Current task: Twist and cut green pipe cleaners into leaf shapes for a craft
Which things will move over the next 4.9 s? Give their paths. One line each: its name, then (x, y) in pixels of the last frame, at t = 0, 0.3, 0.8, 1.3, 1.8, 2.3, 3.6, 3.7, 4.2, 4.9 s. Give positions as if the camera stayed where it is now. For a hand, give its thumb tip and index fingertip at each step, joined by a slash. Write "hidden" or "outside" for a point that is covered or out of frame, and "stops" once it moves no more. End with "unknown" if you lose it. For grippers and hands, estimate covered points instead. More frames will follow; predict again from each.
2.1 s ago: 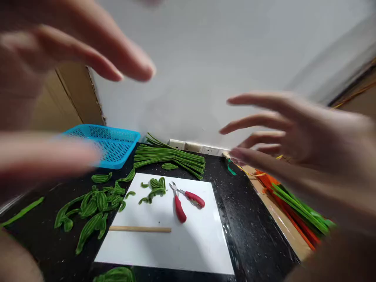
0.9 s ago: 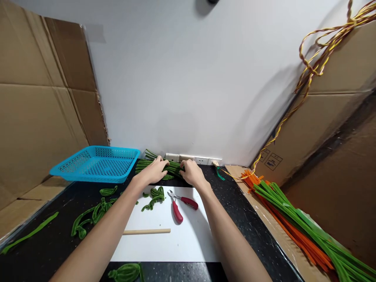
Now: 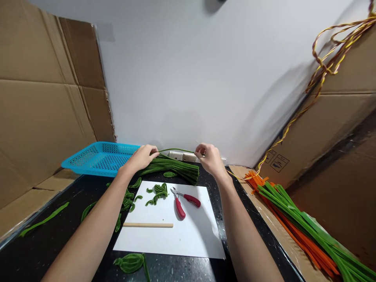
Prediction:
green pipe cleaner: (176, 149) (178, 144) (194, 140) (199, 141) (203, 137) (202, 137) (244, 130) (245, 130) (208, 135) (226, 128)
left hand: (160, 153)/(158, 157) (168, 145)/(166, 151) (182, 147)/(178, 161) (192, 157)/(190, 169) (200, 160)/(203, 168) (204, 164)/(209, 171) (208, 159)/(202, 158) (202, 151)/(199, 152) (185, 132)/(188, 132) (219, 158)/(218, 153)
right hand: (196, 153)/(195, 155) (195, 150)/(194, 147) (200, 138)/(200, 132) (196, 143)/(193, 131) (199, 137)/(193, 134) (197, 138)/(191, 137) (237, 115)/(210, 128) (233, 117)/(211, 128) (210, 139)/(199, 134) (231, 126)/(223, 126)

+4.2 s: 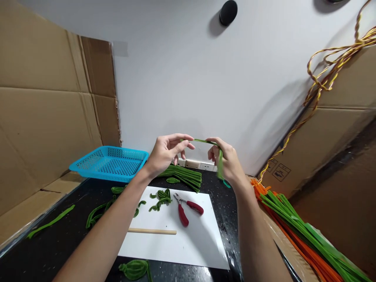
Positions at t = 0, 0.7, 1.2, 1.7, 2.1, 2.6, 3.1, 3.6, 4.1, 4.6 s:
green pipe cleaner: (213, 143) (229, 138) (244, 135) (274, 147) (285, 150) (295, 152) (300, 147) (241, 145) (189, 150) (185, 149)
left hand: (191, 141)/(194, 140) (223, 166)/(222, 161) (219, 162)/(222, 158) (265, 204)/(271, 230) (289, 213)/(282, 246) (311, 221)/(298, 260) (258, 171)/(245, 144) (229, 149)/(242, 154) (181, 130)/(185, 134) (171, 123)/(181, 124)
right hand: (214, 147)/(203, 142) (234, 136)/(226, 136) (253, 134)/(239, 130) (287, 137)/(262, 137) (289, 147)/(269, 149) (307, 147)/(279, 139) (311, 141)/(281, 128) (251, 138)/(231, 137) (192, 167)/(189, 176) (189, 161)/(195, 179)

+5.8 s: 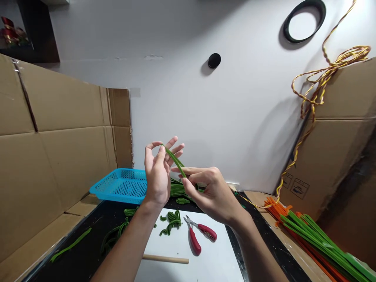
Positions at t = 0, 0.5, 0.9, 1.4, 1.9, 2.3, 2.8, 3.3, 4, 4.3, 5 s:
green pipe cleaner: (180, 167) (199, 159) (200, 156) (196, 163) (192, 166) (197, 169) (200, 169) (204, 180) (200, 171) (196, 170) (196, 171)
left hand: (166, 144)/(163, 145) (174, 144)/(170, 146) (173, 144)/(169, 145) (178, 146)/(174, 149) (186, 151)/(182, 151) (194, 153)/(192, 149) (200, 157)/(203, 155) (201, 158)/(208, 161) (200, 158)/(202, 158) (196, 154)/(198, 154) (197, 155)/(198, 160)
right hand: (181, 180)/(195, 204) (208, 162)/(225, 189) (212, 150)/(219, 172) (197, 167)/(196, 151) (189, 173)/(188, 160) (194, 171)/(191, 179) (195, 171)/(199, 187) (197, 172)/(202, 189) (196, 172)/(198, 193) (190, 172)/(205, 195) (191, 173)/(203, 195)

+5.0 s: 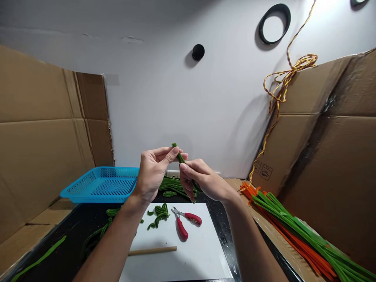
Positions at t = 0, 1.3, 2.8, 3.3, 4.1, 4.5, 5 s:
green pipe cleaner: (183, 162) (173, 160) (177, 166) (153, 154) (157, 150) (157, 149) (167, 142)
left hand: (183, 147)/(184, 151) (169, 142)/(168, 143) (179, 149)/(177, 150) (144, 132)/(144, 132) (150, 131)/(149, 134) (145, 131)/(146, 134) (145, 127)/(145, 131)
right hand: (178, 164)/(190, 185) (175, 160)/(185, 176) (171, 156)/(178, 176) (161, 166)/(173, 186) (166, 162)/(178, 176) (172, 159)/(183, 174) (195, 143)/(197, 167)

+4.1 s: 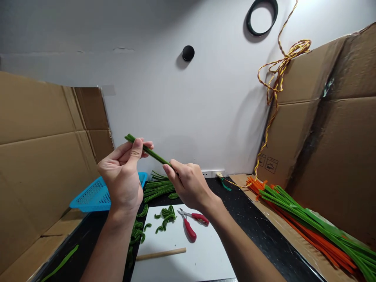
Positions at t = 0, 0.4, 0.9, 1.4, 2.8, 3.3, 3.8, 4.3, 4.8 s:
green pipe cleaner: (154, 154) (154, 153) (162, 146) (174, 147) (179, 149) (180, 149) (179, 148) (177, 147) (176, 149)
left hand: (145, 137)/(145, 140) (140, 137)/(142, 140) (139, 134)/(140, 137) (154, 138)/(151, 140) (161, 141)/(152, 143) (162, 141)/(155, 141) (162, 142)/(154, 142) stops
right hand: (165, 166)/(178, 178) (170, 162)/(182, 176) (189, 144)/(194, 167) (202, 143)/(204, 161) (196, 151)/(200, 145) (199, 150)/(200, 146) (198, 149)/(199, 143) (202, 148)/(204, 144) (201, 150)/(202, 149)

